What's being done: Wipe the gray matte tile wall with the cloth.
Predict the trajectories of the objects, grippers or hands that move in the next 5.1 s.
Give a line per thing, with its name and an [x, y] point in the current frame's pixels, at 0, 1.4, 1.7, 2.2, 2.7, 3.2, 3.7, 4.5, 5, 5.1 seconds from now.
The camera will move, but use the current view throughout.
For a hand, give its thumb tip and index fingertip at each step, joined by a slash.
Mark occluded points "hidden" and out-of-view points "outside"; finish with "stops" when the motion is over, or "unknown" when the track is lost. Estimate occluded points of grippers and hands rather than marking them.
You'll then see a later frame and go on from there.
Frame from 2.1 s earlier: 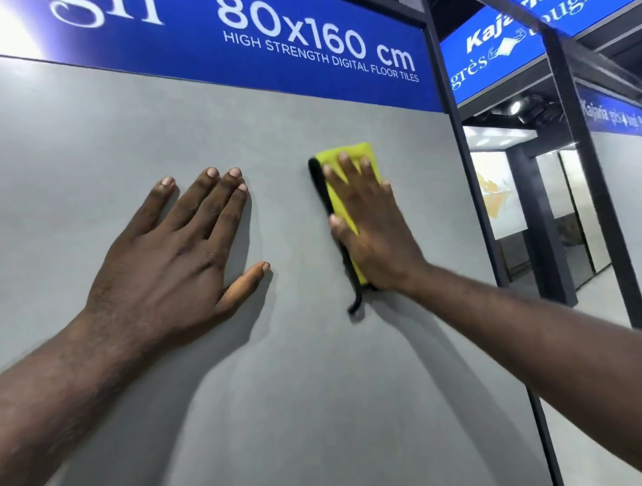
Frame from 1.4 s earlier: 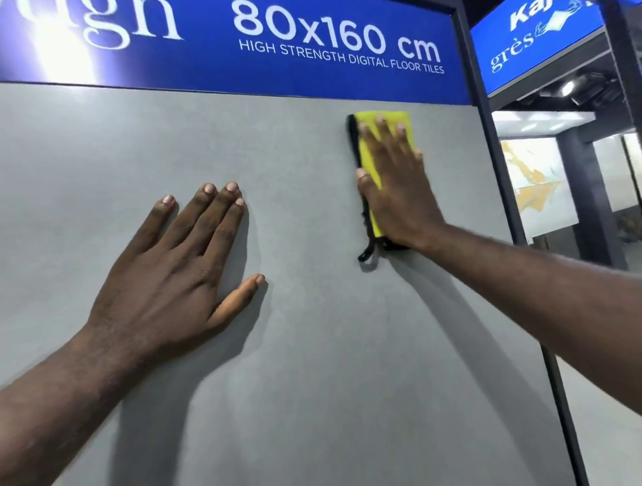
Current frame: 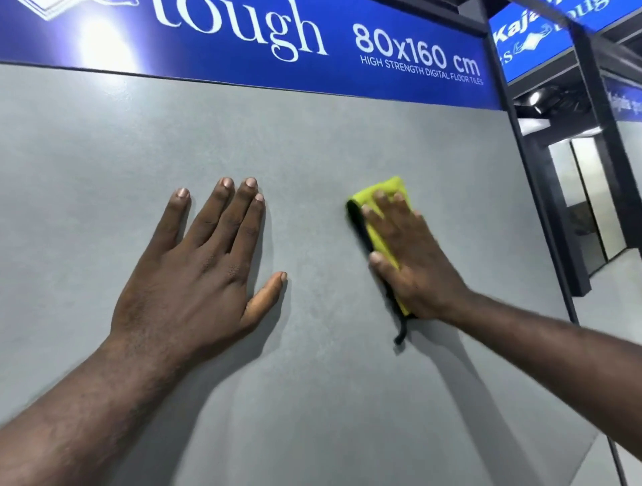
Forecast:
yellow cloth with black trim: [389, 246] [270, 218] [216, 277] [227, 232] [71, 248] outside outside outside hidden hidden
left hand: [269, 273]/[242, 195] outside outside outside outside unknown
right hand: [376, 252]/[374, 205] [232, 188]/[258, 137] [188, 249]/[207, 183] [183, 212]/[204, 149] [32, 267]/[34, 181] outside outside outside unknown

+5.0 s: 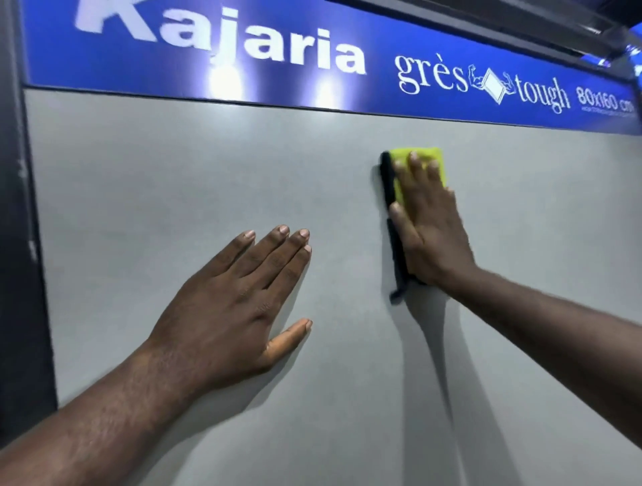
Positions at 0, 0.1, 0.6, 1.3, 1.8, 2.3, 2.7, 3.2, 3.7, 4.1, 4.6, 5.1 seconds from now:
yellow cloth with black trim: [416, 215] [395, 234] [410, 228] [360, 258] [355, 232] [219, 276] [162, 315] [105, 372] [135, 429] [152, 435] [158, 475] [285, 368]
left hand: [299, 314]/[294, 242] [279, 318]/[274, 244] [268, 324]/[263, 250] [266, 323]/[263, 250] [145, 357]/[157, 274] [78, 395]/[63, 303] [50, 407]/[10, 331] [53, 441]/[32, 372] [46, 448]/[27, 389] [77, 437]/[26, 383] [94, 443]/[22, 384] [155, 412]/[147, 321]
right hand: [396, 203]/[401, 160] [387, 232]/[383, 187] [384, 205]/[404, 166] [356, 258]/[343, 213] [330, 216]/[345, 172] [190, 278]/[207, 221] [137, 322]/[153, 256] [95, 393]/[81, 346] [123, 481]/[115, 391] [140, 470]/[154, 412] outside/[131, 447] [278, 388]/[268, 302]

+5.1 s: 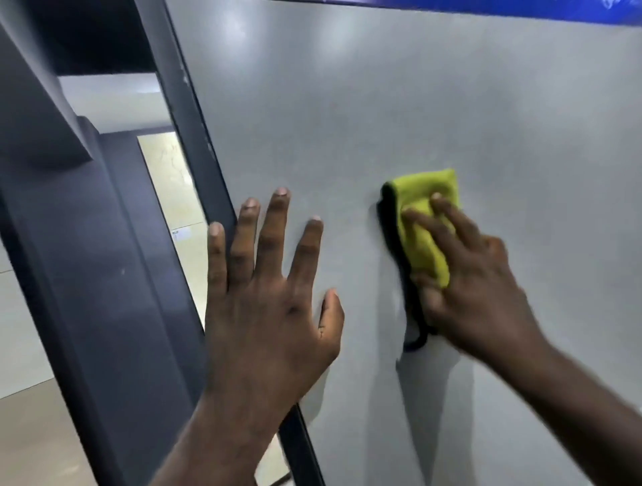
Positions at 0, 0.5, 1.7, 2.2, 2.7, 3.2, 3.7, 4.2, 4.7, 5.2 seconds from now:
yellow cloth with black trim: [425, 246] [467, 207] [526, 178] [541, 154] [518, 178] [530, 202] [588, 160] [611, 124] [595, 132] [615, 145]
left hand: [329, 288]/[306, 216] [360, 270]/[332, 199] [435, 224]/[404, 161] [463, 207]/[438, 149] [464, 215]/[441, 157] [467, 220]/[439, 163] [523, 190]/[504, 141] [547, 181]/[521, 132] [550, 181]/[522, 133] [574, 174]/[554, 129]
right hand: [412, 269]/[408, 189] [442, 224]/[445, 149] [507, 182]/[509, 123] [520, 175]/[520, 116] [504, 192]/[504, 138] [529, 214]/[527, 164] [569, 167]/[575, 120] [588, 133]/[595, 86] [583, 145]/[586, 98] [608, 170]/[613, 126]

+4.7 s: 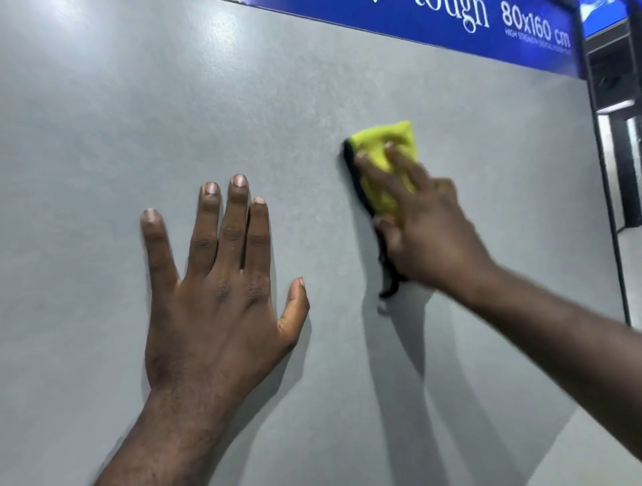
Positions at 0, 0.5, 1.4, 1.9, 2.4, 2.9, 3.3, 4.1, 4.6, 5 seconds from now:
yellow cloth with black trim: [389, 200] [425, 220] [481, 224] [488, 247] [533, 213] [560, 184] [556, 186] [565, 189] [591, 162] [600, 157]
left hand: [290, 280]/[242, 197] [355, 261]/[327, 191] [416, 244]/[398, 184] [421, 251]/[400, 195] [457, 233]/[444, 180] [499, 213]/[487, 166] [500, 218]/[488, 173] [525, 210]/[514, 169] [555, 196]/[542, 162] [563, 191]/[555, 157]
right hand: [382, 216]/[367, 148] [424, 252]/[413, 193] [472, 241]/[467, 200] [481, 248]/[483, 205] [517, 218]/[523, 180] [541, 178]/[547, 148] [545, 181]/[545, 152] [565, 188]/[558, 162] [583, 158]/[580, 134] [595, 152]/[592, 129]

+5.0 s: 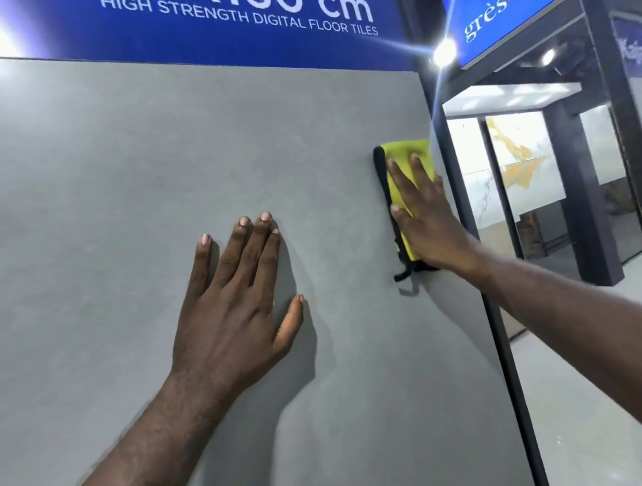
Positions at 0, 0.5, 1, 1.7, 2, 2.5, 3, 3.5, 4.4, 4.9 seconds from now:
yellow cloth with black trim: [413, 205] [379, 193] [421, 210] [421, 289] [461, 336] [459, 395] [506, 432] [513, 473] outside outside
left hand: [288, 291]/[260, 227] [346, 272]/[325, 211] [353, 277]/[334, 218] [366, 288]/[342, 226] [376, 310]/[365, 246] [411, 379]/[411, 313] [438, 420]/[435, 359] [436, 433]/[441, 375] [435, 431]/[436, 376] [435, 432]/[436, 377]
right hand: [399, 199]/[395, 157] [380, 201]/[363, 161] [416, 215]/[407, 175] [417, 292]/[413, 257] [444, 331]/[453, 296] [443, 382]/[459, 346] [486, 434]/[508, 398] [507, 481]/[535, 456] outside outside/[518, 485]

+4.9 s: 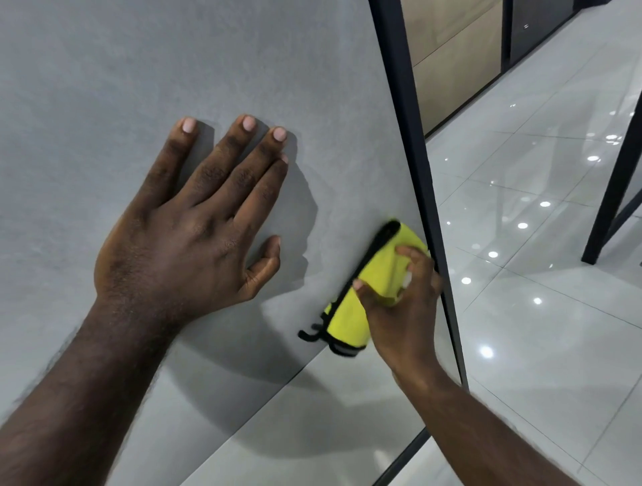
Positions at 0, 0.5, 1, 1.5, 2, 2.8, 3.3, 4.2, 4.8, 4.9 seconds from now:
yellow cloth with black trim: [374, 287] [379, 245] [396, 261] [288, 207] outside outside outside outside outside hidden
left hand: [268, 221]/[259, 140] [267, 224]/[259, 144] [262, 224]/[254, 155] outside outside outside outside outside unknown
right hand: [362, 279]/[400, 246] [366, 255]/[408, 216] [376, 264]/[415, 226] [268, 202]/[272, 120] outside outside unknown

